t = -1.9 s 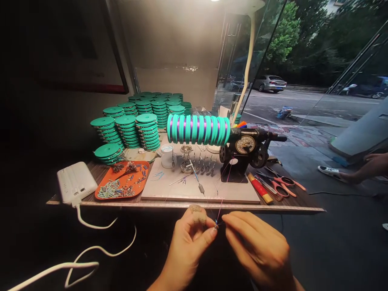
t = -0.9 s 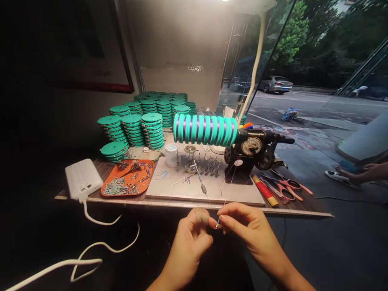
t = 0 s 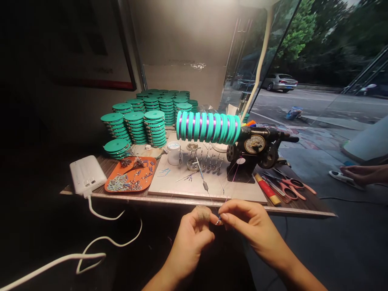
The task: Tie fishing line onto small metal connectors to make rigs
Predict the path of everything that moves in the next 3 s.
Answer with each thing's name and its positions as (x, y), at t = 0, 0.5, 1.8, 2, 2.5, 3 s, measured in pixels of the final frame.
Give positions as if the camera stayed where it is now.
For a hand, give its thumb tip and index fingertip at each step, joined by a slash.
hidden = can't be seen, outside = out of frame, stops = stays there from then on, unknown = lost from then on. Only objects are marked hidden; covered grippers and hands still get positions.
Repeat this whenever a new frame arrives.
left hand: (216, 237)/(220, 224) (214, 236)/(215, 223) (212, 220)/(217, 222) (212, 222)/(217, 224) (220, 215)/(223, 223) (225, 213)/(222, 221)
right hand: (221, 215)/(219, 219) (217, 218)/(215, 225) (214, 229)/(215, 242) (222, 225)/(223, 239) (235, 198)/(233, 209) (233, 200)/(232, 208)

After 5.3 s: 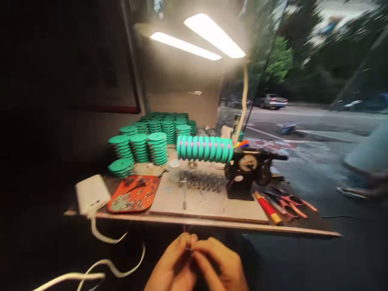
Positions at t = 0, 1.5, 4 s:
small metal connector on fishing line: (189, 249) (190, 257) (158, 276)
left hand: (192, 243)/(190, 243) (189, 246)/(190, 248) (152, 280)/outside

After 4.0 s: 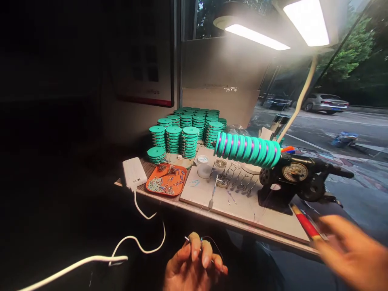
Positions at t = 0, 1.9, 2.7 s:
red and yellow stick tool: (306, 224) (210, 225) (205, 195)

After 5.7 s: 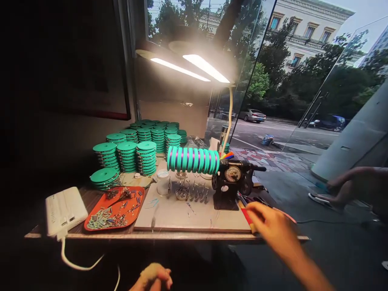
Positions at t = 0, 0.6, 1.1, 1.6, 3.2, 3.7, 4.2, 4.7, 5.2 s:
pink-handled scissors: hidden hidden outside outside outside outside (219, 274) (268, 219) (262, 218)
red and yellow stick tool: (247, 216) (253, 224) stops

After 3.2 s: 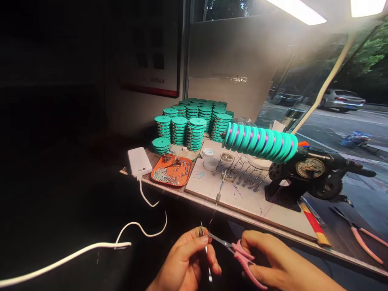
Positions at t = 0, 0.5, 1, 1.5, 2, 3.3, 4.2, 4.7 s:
pink-handled scissors: (235, 250) (236, 249) (267, 247) (342, 225) (337, 221) stops
small metal connector on fishing line: (205, 244) (205, 246) (203, 243) (208, 231) (208, 232) hidden hidden hidden
left hand: (210, 236)/(210, 238) (211, 238)/(211, 241) (209, 235)/(208, 238) (216, 231)/(212, 228) (216, 232)/(204, 209) (215, 171)/(216, 167) (191, 177)/(195, 179) (195, 189)/(192, 184)
right hand: (251, 270)/(253, 263) (250, 267)/(250, 267) (279, 277)/(274, 265) (339, 218)/(353, 227) (208, 225)/(206, 231) (233, 198)/(231, 206) (209, 220)/(205, 229) (233, 210)/(230, 212)

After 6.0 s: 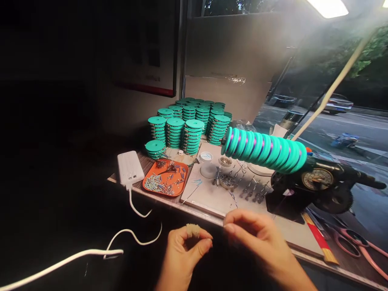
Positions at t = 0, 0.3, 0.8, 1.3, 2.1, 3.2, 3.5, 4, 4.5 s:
small blue sleeve tube: (212, 241) (208, 239) (207, 245) (206, 244) (204, 243) (204, 243) (202, 244) (204, 241) (198, 244)
left hand: (213, 241)/(211, 242) (208, 242)/(207, 243) (202, 246)/(208, 252) (204, 243)/(207, 248) (201, 246)/(205, 250) (200, 245)/(205, 250) (199, 245)/(206, 255) (203, 246)/(202, 243) (201, 237)/(198, 248)
right hand: (223, 221)/(223, 230) (211, 236)/(211, 242) (211, 242)/(210, 248) (212, 241)/(212, 248) (209, 243)/(207, 250) (208, 243)/(208, 251) (208, 246)/(205, 254) (215, 250)/(210, 256) (213, 253)/(211, 260)

